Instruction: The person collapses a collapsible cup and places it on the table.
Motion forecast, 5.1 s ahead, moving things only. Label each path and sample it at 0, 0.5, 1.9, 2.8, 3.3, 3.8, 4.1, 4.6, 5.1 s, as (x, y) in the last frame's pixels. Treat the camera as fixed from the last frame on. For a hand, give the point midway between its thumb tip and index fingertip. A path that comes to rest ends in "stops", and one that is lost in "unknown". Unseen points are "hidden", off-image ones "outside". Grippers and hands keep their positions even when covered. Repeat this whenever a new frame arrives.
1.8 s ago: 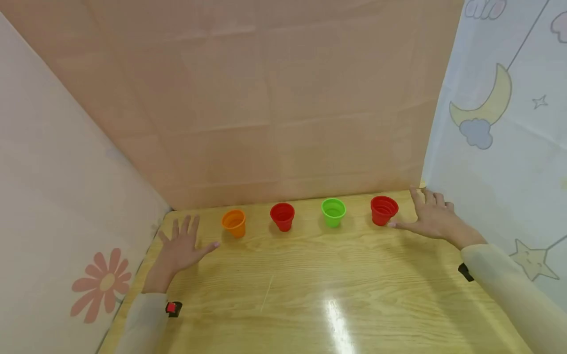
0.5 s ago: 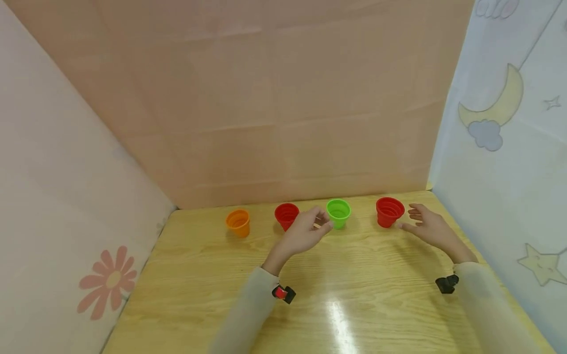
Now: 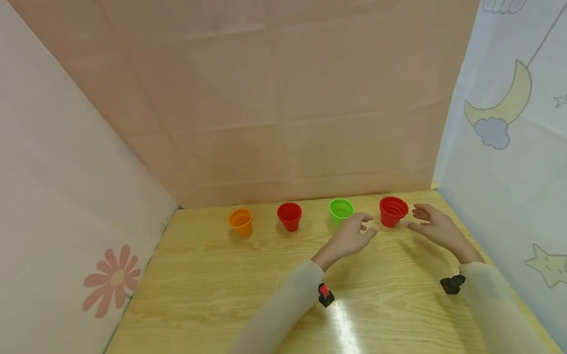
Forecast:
red collapsible cup: (392, 210) (392, 210) (393, 210) (401, 211) (397, 216) (374, 219) (357, 226) (334, 236) (319, 244)
left hand: (384, 225) (394, 219) (396, 211) (404, 212) (399, 216) (375, 221) (358, 228) (334, 238) (318, 247)
right hand: (417, 216) (416, 214) (406, 212) (416, 212) (412, 217) (389, 222) (371, 229) (347, 241) (333, 248)

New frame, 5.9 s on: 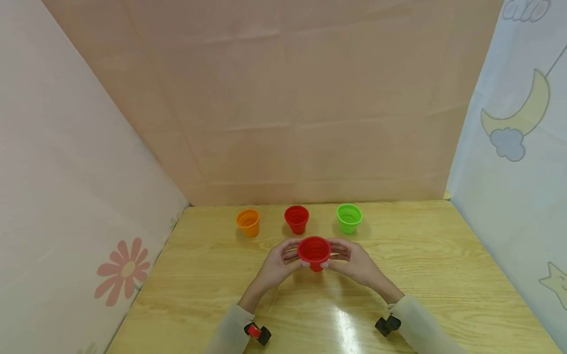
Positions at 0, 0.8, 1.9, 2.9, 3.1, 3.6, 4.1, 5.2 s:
red collapsible cup: (315, 252) (314, 262) (314, 269) (315, 267) (317, 267) (319, 265) (319, 269) (320, 274)
left hand: (312, 253) (311, 255) (310, 257) (313, 263) (313, 263) (316, 264) (319, 267) (320, 269)
right hand: (327, 256) (329, 256) (329, 265) (329, 265) (329, 266) (332, 262) (331, 264) (331, 272)

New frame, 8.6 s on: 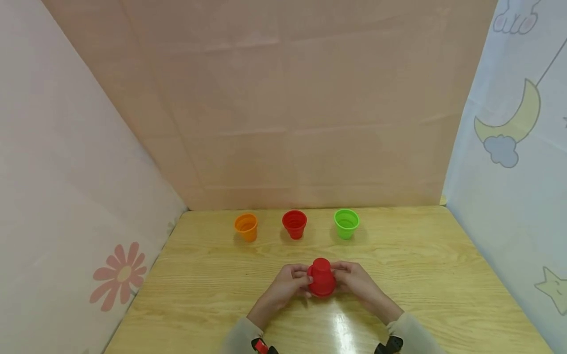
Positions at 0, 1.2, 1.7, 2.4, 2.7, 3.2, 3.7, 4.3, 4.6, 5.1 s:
red collapsible cup: (322, 278) (314, 274) (318, 273) (317, 272) (314, 271) (311, 270) (313, 272) (319, 271) stops

